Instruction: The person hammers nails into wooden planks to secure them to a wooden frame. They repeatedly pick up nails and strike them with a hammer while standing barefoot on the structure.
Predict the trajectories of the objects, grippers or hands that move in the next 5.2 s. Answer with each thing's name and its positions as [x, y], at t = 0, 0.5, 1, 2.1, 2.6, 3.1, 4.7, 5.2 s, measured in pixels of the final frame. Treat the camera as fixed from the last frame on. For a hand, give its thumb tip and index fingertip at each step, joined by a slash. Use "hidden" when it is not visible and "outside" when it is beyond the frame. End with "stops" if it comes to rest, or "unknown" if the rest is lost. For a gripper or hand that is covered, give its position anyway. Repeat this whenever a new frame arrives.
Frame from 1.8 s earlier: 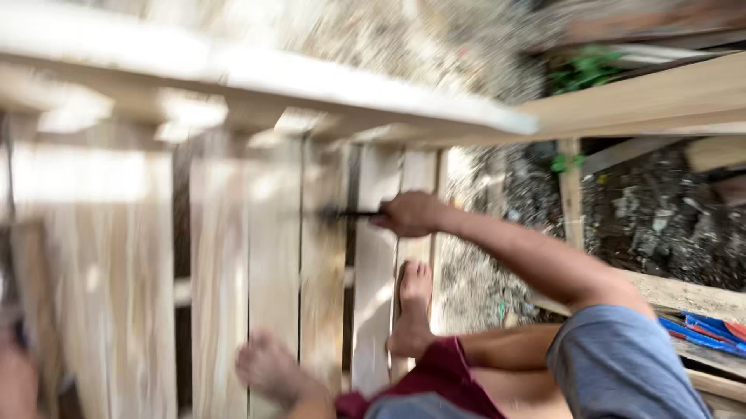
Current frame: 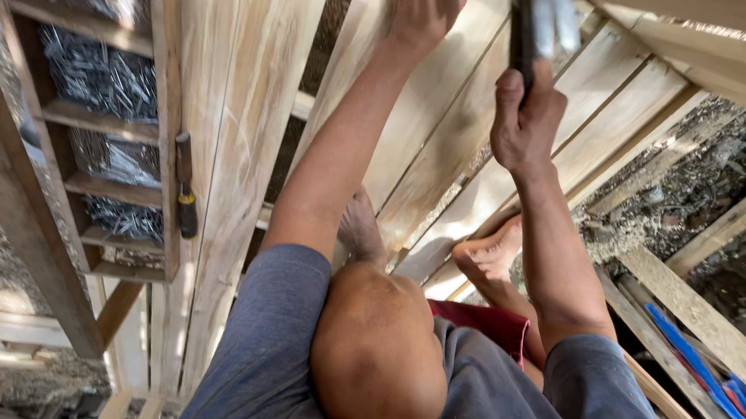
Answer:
claw hammer with black handle: [527, 41] [468, 65] [429, 86] [482, 68] [498, 28] [475, 8] [487, 52] [481, 22]
right hand: [511, 70]/[505, 75] [463, 103]/[472, 122] [446, 115]/[452, 102] [478, 102]/[466, 116] [478, 52]/[484, 66] [476, 59]/[478, 79] [480, 80]/[477, 85] [459, 16]/[458, 19]

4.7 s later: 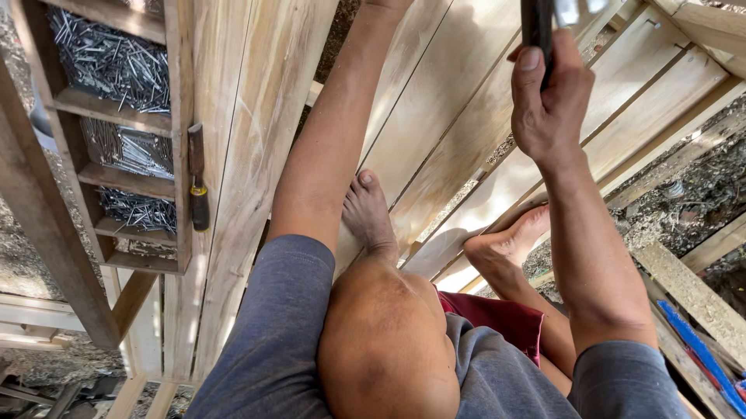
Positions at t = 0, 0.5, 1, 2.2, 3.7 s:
claw hammer with black handle: [539, 26] outside outside [441, 37] outside
right hand: [531, 59]/[520, 66] outside [490, 28]/[494, 55] [443, 59]/[458, 73] [455, 39]/[467, 57]

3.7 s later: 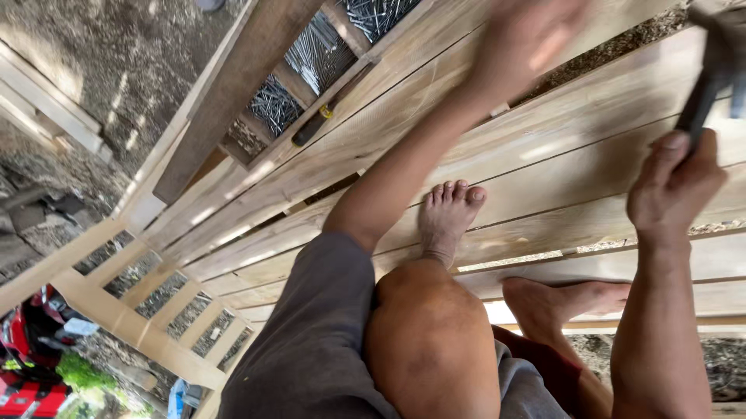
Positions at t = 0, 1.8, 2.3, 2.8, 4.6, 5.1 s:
claw hammer with black handle: [702, 99] outside [739, 71] [660, 69] hidden outside
right hand: [680, 139]/[662, 156] outside outside [646, 100]/[651, 124] outside outside

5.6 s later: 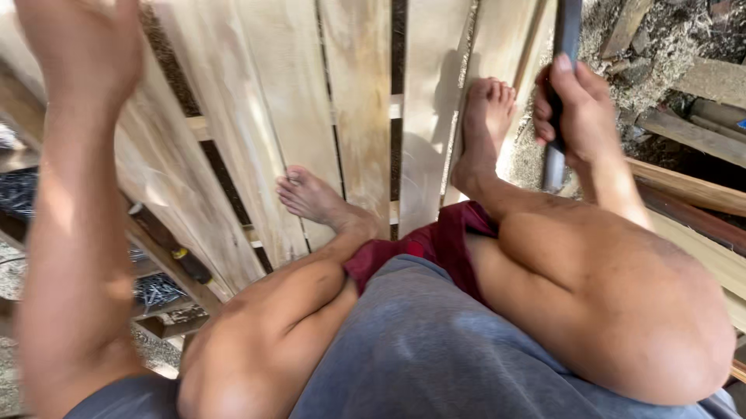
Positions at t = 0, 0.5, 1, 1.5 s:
claw hammer with black handle: [567, 47] [520, 18] [514, 21] outside
right hand: [560, 60]/[543, 86] [519, 26]/[493, 49] [511, 31]/[493, 50] outside

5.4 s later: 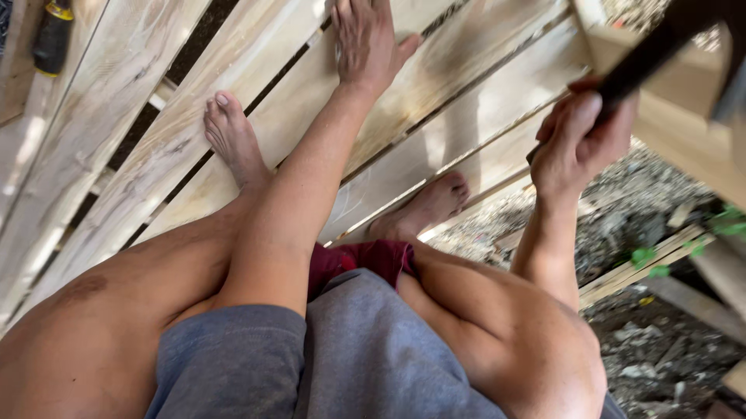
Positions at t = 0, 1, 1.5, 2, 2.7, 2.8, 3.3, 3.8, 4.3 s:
claw hammer with black handle: [643, 61] [731, 191] [639, 15] outside outside outside outside outside outside
right hand: [590, 105]/[577, 93] [656, 193]/[638, 126] [602, 79]/[568, 77] [682, 52]/[605, 84] [440, 6]/[393, 12] outside/[381, 4] [426, 4]/[380, 13] [451, 7]/[408, 22] outside/[450, 2]

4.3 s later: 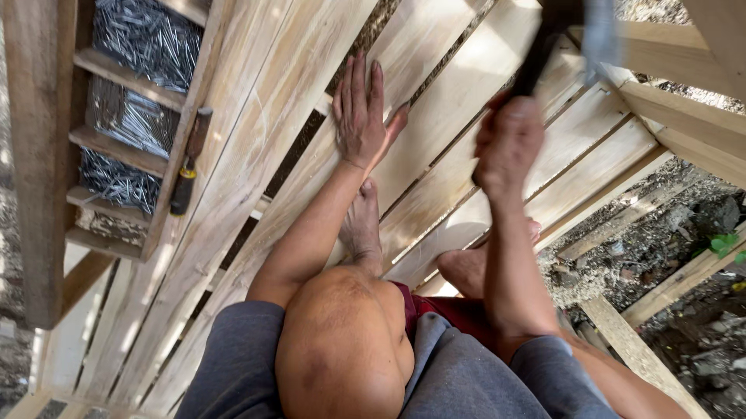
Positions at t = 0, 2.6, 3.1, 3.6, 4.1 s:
claw hammer with black handle: [536, 61] outside [449, 49] [445, 25] [443, 41]
left hand: [406, 103]/[376, 59] [370, 61]/[292, 6] [358, 58]/[299, 12] [361, 57]/[299, 7] [356, 57]/[305, 9]
right hand: [529, 100]/[497, 111] outside [443, 57]/[422, 67] [425, 48]/[416, 53] [427, 58]/[412, 64]

